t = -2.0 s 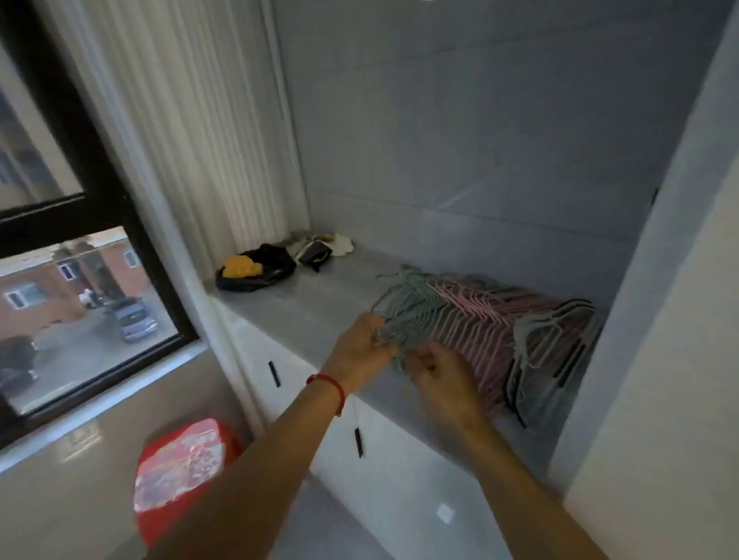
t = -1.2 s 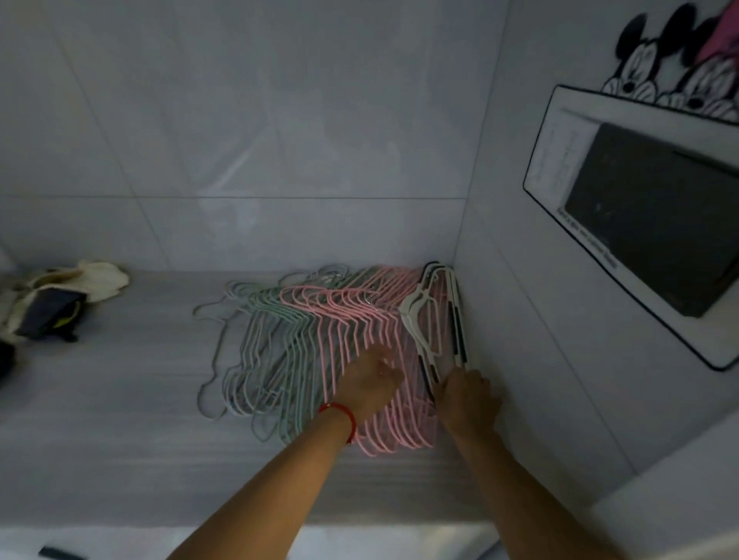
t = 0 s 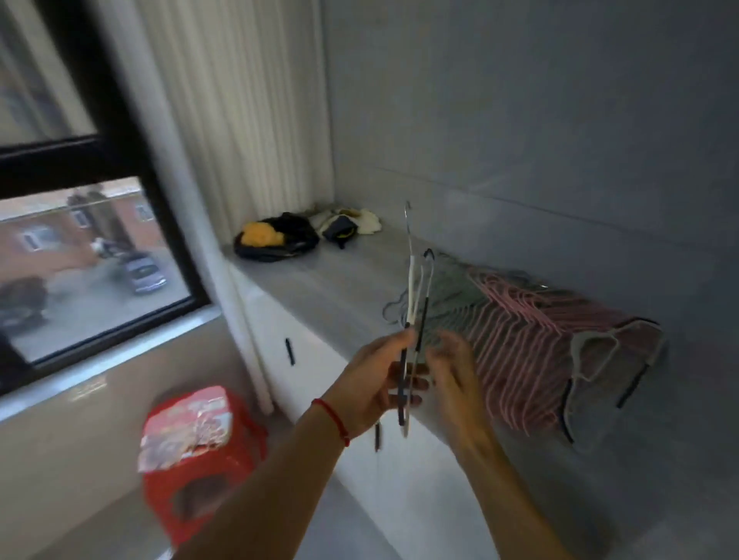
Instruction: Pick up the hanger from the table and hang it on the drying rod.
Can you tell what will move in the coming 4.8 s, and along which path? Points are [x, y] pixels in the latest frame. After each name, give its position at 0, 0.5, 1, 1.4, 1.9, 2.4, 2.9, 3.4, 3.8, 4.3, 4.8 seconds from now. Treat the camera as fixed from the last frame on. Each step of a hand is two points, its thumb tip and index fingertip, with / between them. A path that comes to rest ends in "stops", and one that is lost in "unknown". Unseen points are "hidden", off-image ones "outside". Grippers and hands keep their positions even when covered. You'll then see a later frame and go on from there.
white hanger with black grips: [413, 335] outside hidden hidden hidden hidden hidden hidden hidden hidden hidden
white hanger with black grips: [603, 372] [603, 372] [603, 372] [603, 372] [603, 372] [603, 372] [603, 372] [603, 372] [603, 372] [603, 364] [525, 325]
left hand: [415, 331]/[422, 347] outside unknown
right hand: [418, 348]/[422, 334] [106, 517]/[108, 522] unknown

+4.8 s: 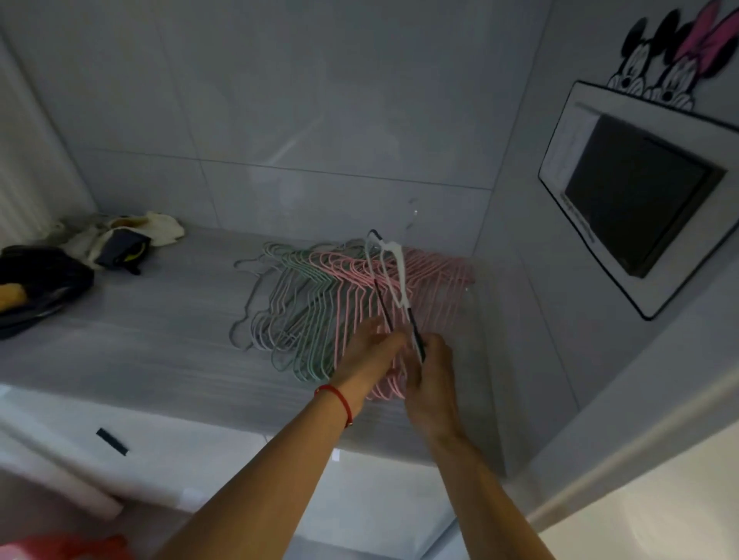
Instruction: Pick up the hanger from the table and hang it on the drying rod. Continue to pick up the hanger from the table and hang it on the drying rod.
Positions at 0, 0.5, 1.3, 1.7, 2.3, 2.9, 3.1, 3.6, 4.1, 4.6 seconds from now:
white hanger with black grips: [395, 303] [238, 465] hidden hidden hidden hidden hidden hidden hidden hidden
left hand: [408, 329]/[390, 324] [283, 451]/[282, 464] unknown
right hand: [411, 352]/[410, 345] [351, 502]/[329, 476] unknown

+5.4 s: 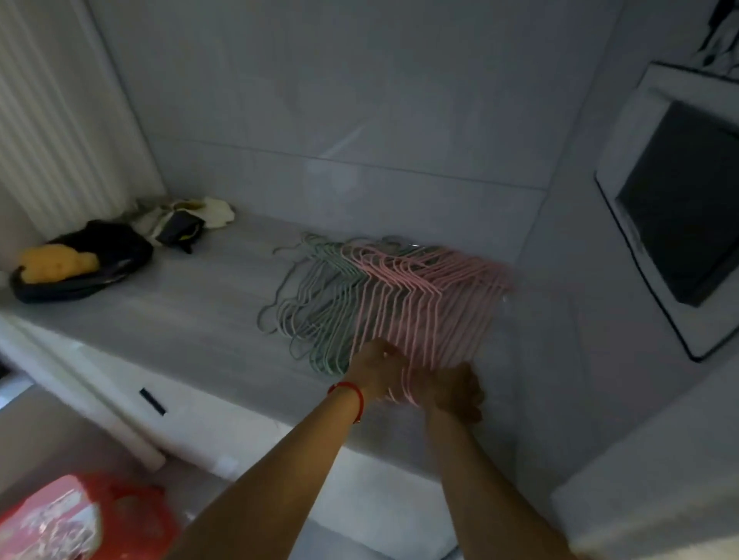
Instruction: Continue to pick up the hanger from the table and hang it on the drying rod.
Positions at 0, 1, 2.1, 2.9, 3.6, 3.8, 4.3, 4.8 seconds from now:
pink hanger: [462, 323] [232, 376] hidden hidden hidden hidden hidden hidden
left hand: [402, 359]/[399, 358] [324, 404]/[332, 416] unknown
right hand: [418, 364]/[448, 371] [296, 458]/[287, 451] unknown

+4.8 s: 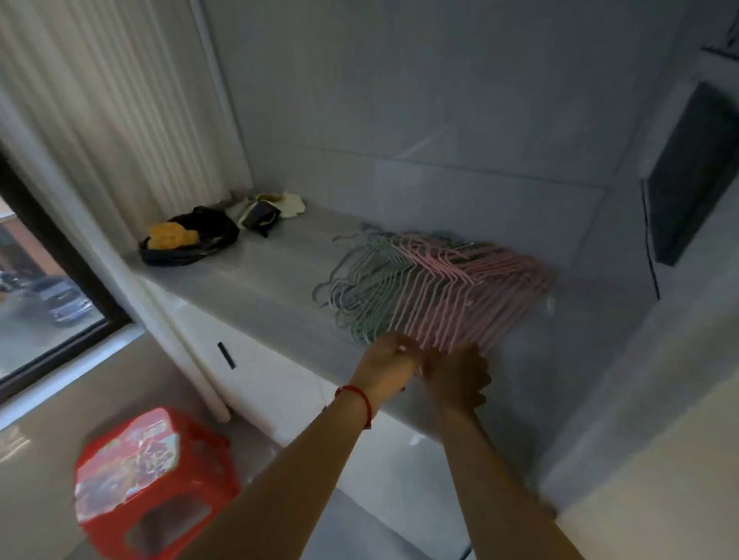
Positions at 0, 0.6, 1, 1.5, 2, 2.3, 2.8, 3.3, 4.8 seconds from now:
pink hanger: [499, 309] [486, 304] [448, 268] [292, 429] outside hidden hidden hidden hidden
left hand: [423, 354]/[421, 349] [414, 319]/[416, 317] [432, 302]/[441, 314] [348, 441]/[352, 437] outside unknown
right hand: [430, 350]/[471, 350] [457, 334]/[516, 343] [434, 307]/[473, 297] [323, 475]/[324, 448] outside unknown

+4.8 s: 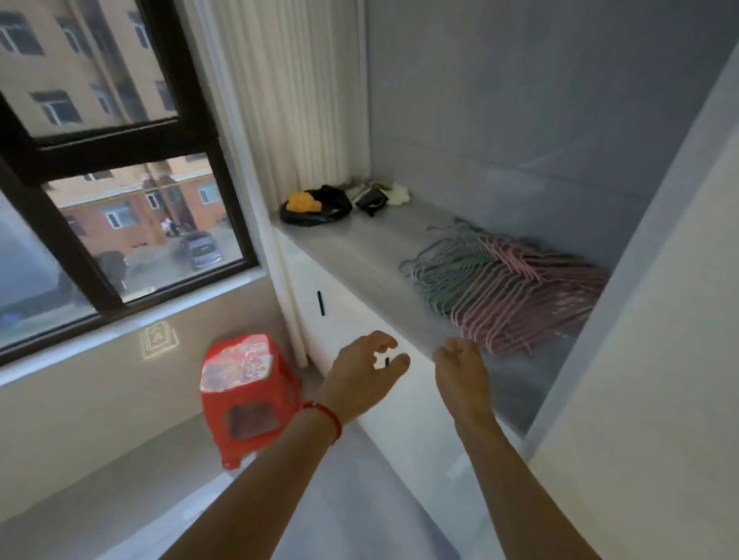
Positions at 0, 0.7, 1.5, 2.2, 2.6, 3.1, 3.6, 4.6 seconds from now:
pink hanger: hidden [546, 307] [452, 275] [144, 514] outside outside hidden outside
left hand: [407, 355]/[398, 344] [471, 332]/[480, 309] [448, 286]/[466, 302] [168, 526]/[199, 534] outside unknown
right hand: [440, 354]/[443, 346] [493, 329]/[533, 339] [444, 309]/[441, 300] outside/[186, 526] outside outside unknown

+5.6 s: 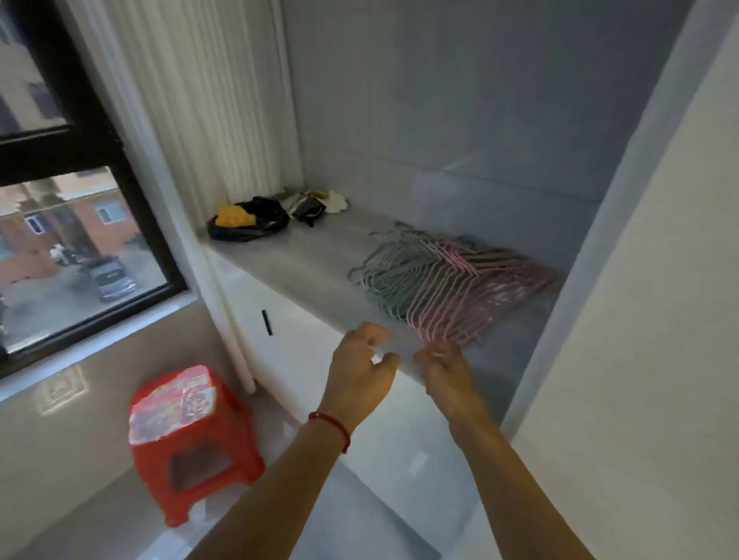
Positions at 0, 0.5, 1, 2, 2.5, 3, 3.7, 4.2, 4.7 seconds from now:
pink hanger: hidden [483, 292] [486, 277] outside hidden hidden hidden hidden hidden
left hand: [391, 354]/[390, 336] [410, 300]/[408, 298] [412, 293]/[418, 290] outside unknown
right hand: [418, 354]/[423, 349] [443, 328]/[475, 331] [449, 297]/[496, 301] [165, 547]/[150, 529] unknown

